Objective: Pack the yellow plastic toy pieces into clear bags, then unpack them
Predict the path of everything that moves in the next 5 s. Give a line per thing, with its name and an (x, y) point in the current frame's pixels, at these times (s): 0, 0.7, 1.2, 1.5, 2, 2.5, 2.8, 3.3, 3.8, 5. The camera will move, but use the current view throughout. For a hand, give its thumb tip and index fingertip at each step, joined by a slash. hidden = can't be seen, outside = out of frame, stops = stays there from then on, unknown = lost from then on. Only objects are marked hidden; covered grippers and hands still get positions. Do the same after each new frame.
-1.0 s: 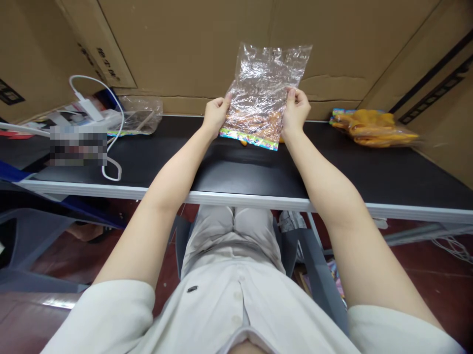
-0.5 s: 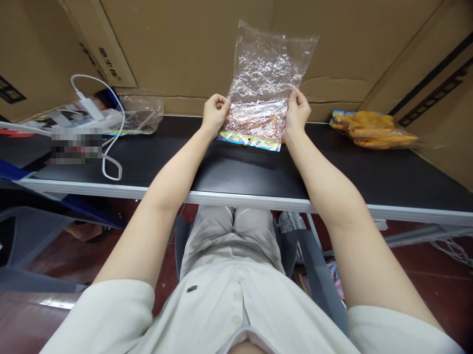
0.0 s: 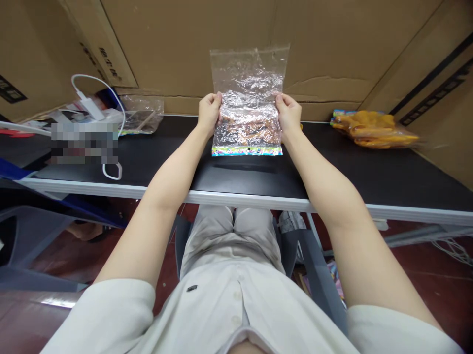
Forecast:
clear plastic bag with colorful header: (248, 104) (246, 113) (247, 122) (260, 111) (281, 95) (230, 55) (171, 67) (146, 98) (141, 109) (135, 110)
left hand: (232, 81)/(220, 101) (219, 79)/(211, 100) (229, 87)/(217, 99) (240, 117)/(232, 99) (261, 133)/(272, 116) (224, 101)/(226, 80) (189, 108)/(179, 92) (155, 126)/(149, 123) (172, 128)/(148, 122) (161, 130)/(157, 126)
right hand: (267, 85)/(268, 95) (263, 89)/(266, 101) (266, 89)/(271, 105) unknown

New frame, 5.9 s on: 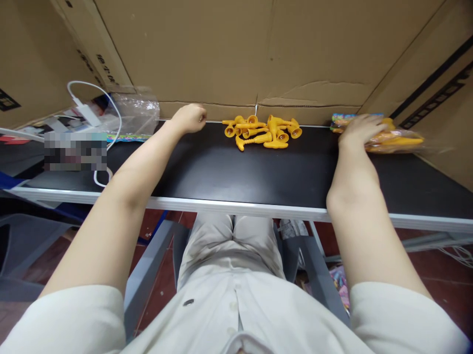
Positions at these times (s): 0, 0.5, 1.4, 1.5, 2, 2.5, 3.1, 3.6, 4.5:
clear plastic bag with colorful header: (375, 131) (341, 123) (253, 101) (261, 99) (269, 96) (256, 107) (260, 97) (258, 67) (250, 100)
bunch of yellow plastic toy pieces: (378, 131) (340, 122) (252, 103) (259, 103) (267, 96) (253, 111) (255, 104) (255, 110) hidden
left hand: (202, 120)/(207, 121) (221, 126)/(226, 127) (242, 106)/(236, 86) (248, 103)/(243, 87) (255, 100)/(253, 85) (245, 96)/(241, 100) (239, 82)/(247, 87) (227, 51)/(238, 48) (228, 94)/(225, 98)

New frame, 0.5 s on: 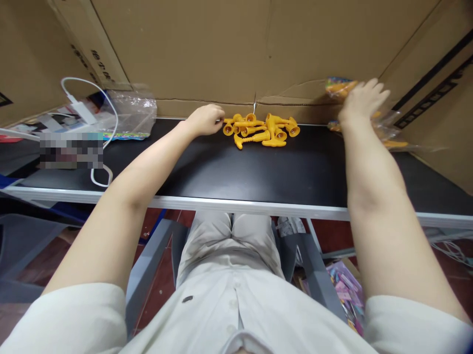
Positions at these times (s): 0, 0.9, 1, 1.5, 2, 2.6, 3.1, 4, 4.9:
clear plastic bag with colorful header: (339, 121) (252, 99) (260, 97) (267, 94) (254, 106) (258, 95) (257, 65) (248, 98) (260, 89)
bunch of yellow plastic toy pieces: (339, 121) (250, 102) (257, 101) (265, 95) (251, 110) (254, 103) (253, 108) hidden hidden
left hand: (219, 124)/(224, 125) (240, 104)/(235, 84) (246, 101)/(242, 85) (253, 98)/(252, 84) (243, 95)/(240, 98) (238, 80)/(245, 85) (225, 48)/(236, 46) (227, 92)/(224, 96) (233, 91)/(229, 84)

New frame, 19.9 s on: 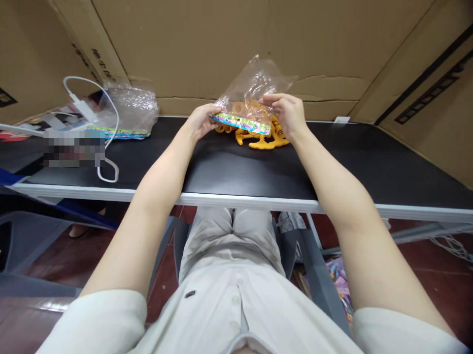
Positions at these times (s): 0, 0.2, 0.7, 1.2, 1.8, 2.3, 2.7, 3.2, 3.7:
clear plastic bag with colorful header: (253, 98) (250, 101) (243, 92) (253, 102) (247, 109) (252, 100) (240, 119) (266, 83) (258, 72)
left hand: (222, 108)/(221, 106) (222, 103)/(220, 108) (217, 105)/(213, 109) (228, 115)/(222, 116) (231, 99)/(219, 111) (230, 95)/(220, 108) (221, 85)/(218, 103) (214, 83)/(216, 108) (237, 112)/(231, 120)
right hand: (261, 97)/(262, 101) (261, 101)/(265, 106) (259, 107)/(261, 108) (268, 92)/(275, 102) (260, 100)/(274, 111) (268, 85)/(278, 103) (258, 99)/(267, 111) (285, 82)/(286, 101) (274, 88)/(275, 106)

